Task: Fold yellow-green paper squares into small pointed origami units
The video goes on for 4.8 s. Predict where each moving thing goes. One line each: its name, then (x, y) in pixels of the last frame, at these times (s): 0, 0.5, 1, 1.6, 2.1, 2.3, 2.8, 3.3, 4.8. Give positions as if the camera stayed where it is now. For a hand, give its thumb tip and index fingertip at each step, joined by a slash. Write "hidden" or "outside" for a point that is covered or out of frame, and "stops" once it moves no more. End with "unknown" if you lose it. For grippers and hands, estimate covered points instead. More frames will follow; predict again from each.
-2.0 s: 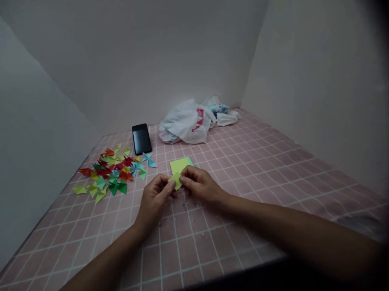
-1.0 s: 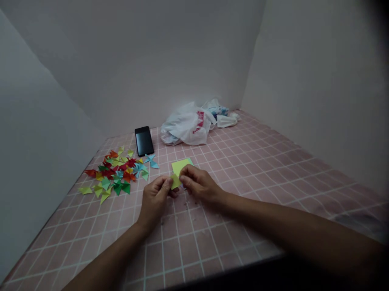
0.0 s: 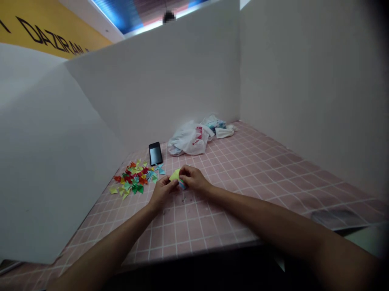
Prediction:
small folded yellow-green paper: (174, 176) (171, 170) (167, 172) (169, 173) (174, 178) (174, 179) (173, 183) stops
left hand: (180, 179)/(178, 180) (175, 173)/(175, 174) (171, 175)/(171, 176) (171, 176)/(169, 173) (171, 181)/(172, 181) (169, 180)/(171, 181) (173, 180)/(173, 182) (173, 183)/(172, 183) (170, 178)/(172, 182)
right hand: (181, 178)/(181, 178) (186, 159)/(188, 160) (172, 174)/(173, 171) (173, 175)/(170, 177) (174, 178)/(176, 177) (174, 177)/(177, 178) (174, 180)/(177, 180) (174, 182)/(176, 180) (176, 183)/(177, 181)

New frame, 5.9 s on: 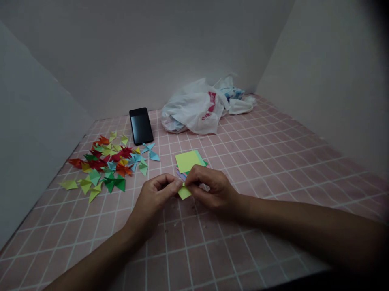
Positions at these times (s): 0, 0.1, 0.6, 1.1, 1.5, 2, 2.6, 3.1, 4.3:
right hand: (190, 185)/(190, 192) (189, 184)/(189, 186) (188, 182)/(189, 181) (181, 184)/(187, 186) (183, 183)/(188, 187) (184, 184)/(189, 189) (183, 185)/(186, 188) (184, 184)/(186, 188) (186, 179)/(189, 183)

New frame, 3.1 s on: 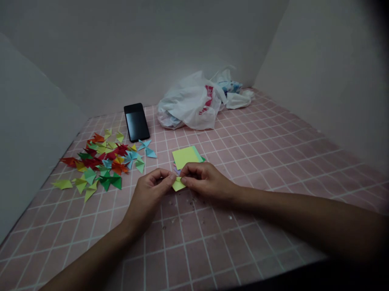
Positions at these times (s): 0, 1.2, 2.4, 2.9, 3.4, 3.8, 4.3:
left hand: (176, 174)/(176, 181) (178, 177)/(175, 183) (176, 174)/(177, 179) (177, 177)/(177, 177) (180, 179)/(177, 175) stops

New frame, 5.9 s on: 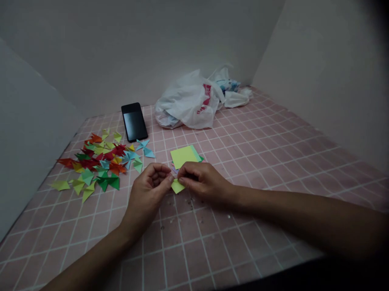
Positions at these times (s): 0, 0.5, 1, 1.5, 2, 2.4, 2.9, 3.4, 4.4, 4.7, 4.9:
small folded yellow-green paper: (177, 186) (176, 184) (179, 187) (180, 190) (179, 174) (176, 177) (177, 182) (178, 183) (177, 179) stops
left hand: (176, 174)/(170, 173) (174, 174)/(167, 173) (176, 175)/(169, 175) (178, 178)/(174, 176) (182, 181)/(177, 180) (180, 181)/(176, 183) (182, 179)/(175, 180) (176, 179)/(174, 179) (180, 180)/(172, 173) (179, 177)/(169, 175) (182, 179)/(175, 179)
right hand: (181, 180)/(180, 185) (180, 172)/(181, 181) (179, 179)/(183, 185) (179, 183)/(184, 187) (180, 174)/(186, 174) (180, 176)/(183, 169) (178, 179)/(184, 179) (180, 177)/(183, 175) (183, 171)/(182, 169) (179, 178)/(182, 180) (181, 178)/(183, 180)

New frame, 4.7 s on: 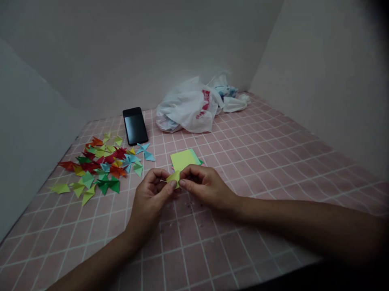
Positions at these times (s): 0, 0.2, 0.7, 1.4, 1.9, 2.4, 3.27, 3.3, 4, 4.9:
small folded yellow-green paper: (174, 179) (176, 180) (179, 184) (181, 186) (180, 186) (180, 185) (179, 187) (179, 188) (179, 191) (179, 191)
left hand: (179, 181)/(169, 179) (181, 183)/(175, 182) (179, 179)/(179, 183) (183, 185)/(179, 184) (183, 183)/(179, 183) (182, 184)/(175, 178) (179, 180)/(177, 184) (180, 180)/(177, 184) (180, 180)/(176, 179) (180, 182)/(176, 182)
right hand: (179, 181)/(181, 183) (180, 181)/(183, 183) (181, 182)/(185, 185) (181, 185)/(185, 187) (180, 185)/(186, 186) (180, 184)/(186, 185) (178, 186)/(185, 187) (178, 186)/(185, 187) (178, 189)/(185, 189) (178, 189)/(185, 191)

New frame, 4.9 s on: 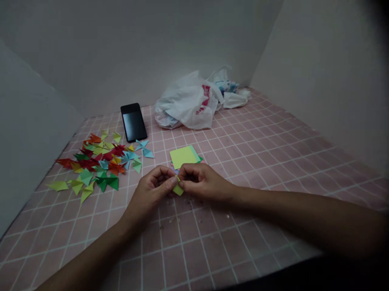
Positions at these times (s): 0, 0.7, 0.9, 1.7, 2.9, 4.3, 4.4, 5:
left hand: (180, 178)/(175, 179) (173, 175)/(177, 177) (176, 174)/(175, 174) (181, 179)/(175, 180) (182, 177)/(175, 181) (185, 182)/(177, 185) stops
right hand: (178, 186)/(184, 187) (180, 185)/(186, 187) (182, 182)/(187, 185) (179, 182)/(184, 184) (177, 175)/(182, 182) (178, 176)/(187, 182) (178, 173)/(185, 182) (178, 178)/(187, 185)

